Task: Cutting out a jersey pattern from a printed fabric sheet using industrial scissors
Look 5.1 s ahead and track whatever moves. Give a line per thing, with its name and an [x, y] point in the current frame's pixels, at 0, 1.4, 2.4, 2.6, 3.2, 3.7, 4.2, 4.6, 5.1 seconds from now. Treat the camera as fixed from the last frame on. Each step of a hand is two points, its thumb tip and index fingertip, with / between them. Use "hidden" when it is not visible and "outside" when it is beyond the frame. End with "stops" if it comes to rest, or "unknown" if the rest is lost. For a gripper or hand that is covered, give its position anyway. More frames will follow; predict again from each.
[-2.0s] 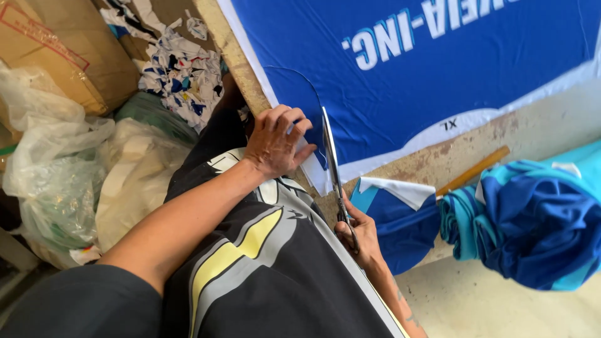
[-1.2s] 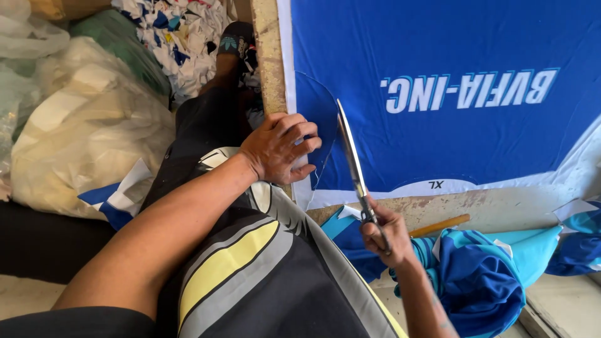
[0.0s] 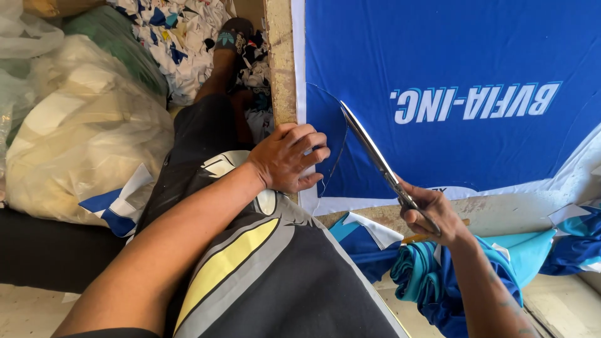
large metal scissors: [390, 176] [391, 114] [314, 151] [312, 151] [322, 151] [312, 145] [307, 137] [305, 100] [311, 44]
left hand: [324, 174]/[327, 150] [321, 171]/[327, 149] [302, 75]/[299, 82] [302, 73]/[301, 77] [311, 71]/[304, 79] [308, 75]/[302, 82] [302, 79]/[299, 81] [295, 77]/[290, 81] [296, 79]/[288, 83]
right hand: [404, 220]/[392, 181] [420, 152]/[400, 115] [302, 194]/[314, 157] [300, 190]/[312, 153] [325, 195]/[320, 155] [289, 187]/[310, 144] [282, 177]/[310, 135] [284, 146]/[311, 105] [285, 78]/[313, 39]

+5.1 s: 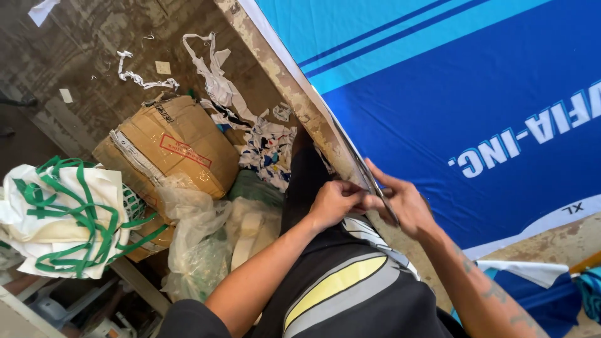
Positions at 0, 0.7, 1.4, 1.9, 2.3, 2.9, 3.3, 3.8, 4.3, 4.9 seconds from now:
large metal scissors: [367, 174] [344, 140] [321, 103] [350, 150] [325, 117] [305, 83] [288, 56] [265, 25] outside outside
narrow white fabric strip: [315, 99] [294, 73] [271, 39] stops
left hand: [369, 194]/[366, 194] [344, 177]/[334, 184] [282, 56]/outside [273, 46]/outside [281, 51]/outside [284, 56]/outside [281, 53]/outside outside outside outside
right hand: [361, 205]/[367, 166] [337, 177]/[348, 136] [327, 131]/[328, 107] [362, 175]/[358, 152] [321, 149]/[336, 113] [299, 120]/[317, 84] [281, 103]/[301, 63] [264, 71]/[282, 36] [235, 36]/outside [210, 4]/outside

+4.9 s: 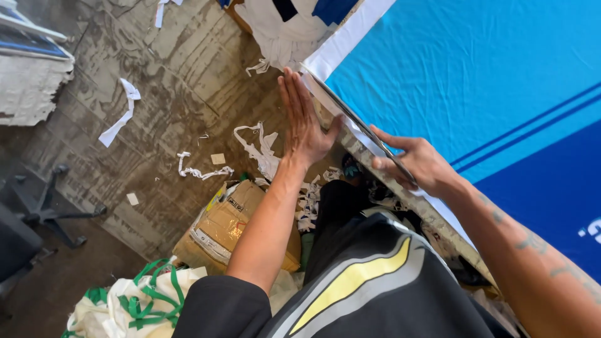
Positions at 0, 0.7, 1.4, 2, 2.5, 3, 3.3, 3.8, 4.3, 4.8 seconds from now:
large metal scissors: [364, 130] [329, 168] [281, 146] [285, 127] [313, 89] [334, 70] [340, 62] [379, 16] outside outside
left hand: [346, 116]/[297, 73] [294, 49]/[304, 18] [322, 63]/[358, 16] [321, 66]/[358, 17] [325, 65]/[364, 7] [325, 63]/[365, 12] [334, 48]/[364, 11] outside outside outside
right hand: [371, 166]/[374, 134] [317, 204]/[338, 174] [252, 171]/[277, 162] [251, 140]/[284, 138] [266, 99]/[306, 100] [293, 83]/[327, 87] [305, 69]/[334, 79] [347, 23]/[368, 42] outside/[409, 3] outside

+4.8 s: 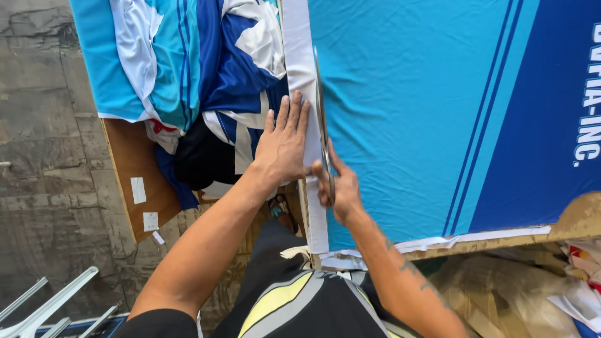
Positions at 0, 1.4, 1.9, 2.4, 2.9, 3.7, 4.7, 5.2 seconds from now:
large metal scissors: [322, 131] [317, 53] [305, 88] [451, 298] [536, 323] outside outside [597, 297]
blue printed jersey panel: [460, 122] [460, 122] [460, 122] [460, 122] [460, 122] [460, 122] [407, 114] [438, 161]
wide white fabric strip: [308, 127] [308, 127] [308, 144] [346, 288] [509, 275] [453, 264] hidden hidden
left hand: [318, 170]/[307, 104] [312, 174]/[306, 105] [308, 164]/[303, 123] [337, 284]/[333, 283] [496, 265]/[504, 265] [482, 274]/[490, 248] [426, 233]/[406, 176] [547, 206]/[569, 199]
right hand: [315, 161]/[328, 143] [321, 63]/[312, 69] [313, 122]/[317, 100] [437, 321]/[445, 299] outside/[534, 326] outside outside [600, 332]/[598, 302]

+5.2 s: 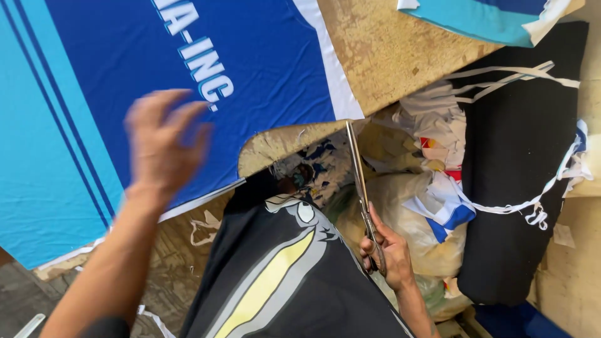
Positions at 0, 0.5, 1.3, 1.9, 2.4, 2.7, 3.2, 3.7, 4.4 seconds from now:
large metal scissors: [363, 200] [360, 195] [348, 162] [341, 144] [338, 124] [336, 115] [377, 100] [414, 42] [399, 42]
left hand: [205, 122]/[204, 105] [279, 129]/[277, 109] [255, 115]/[246, 88] [253, 114]/[245, 85] [250, 109]/[240, 82] [247, 109]/[239, 79] [301, 110]/[297, 82] [321, 105]/[312, 65] [323, 103]/[310, 61]
right hand: [362, 241]/[371, 204] [359, 230]/[363, 199] [346, 204]/[356, 169] [326, 185]/[342, 153] [321, 163]/[339, 132] [321, 158]/[341, 124] [380, 141]/[386, 99] [443, 66]/[420, 40] [434, 66]/[409, 38]

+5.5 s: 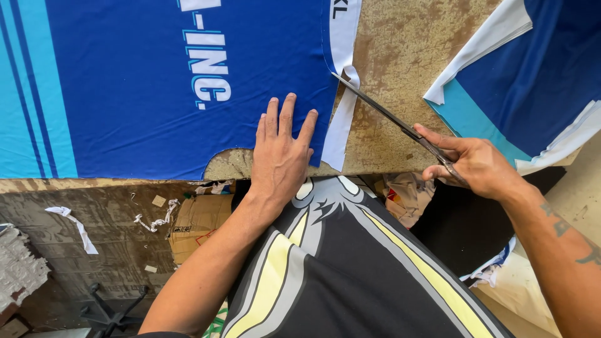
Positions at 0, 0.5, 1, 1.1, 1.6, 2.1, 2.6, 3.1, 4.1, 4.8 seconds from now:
large metal scissors: [409, 132] [392, 134] [362, 143] [360, 142] [339, 134] [325, 115] [321, 97] [306, 84] [280, 31] [262, 3]
left hand: [309, 152]/[314, 110] [308, 149]/[319, 112] [303, 153]/[314, 111] [300, 151]/[313, 109] [288, 149]/[306, 106] [277, 141]/[299, 104] unknown
right hand: [425, 174]/[418, 130] [400, 180]/[400, 135] [348, 186]/[365, 144] [343, 187]/[361, 146] [320, 182]/[345, 145] [294, 160]/[331, 127] [298, 141]/[330, 109] [279, 133]/[315, 93] [225, 54]/[287, 46] [214, 18]/[267, 7]

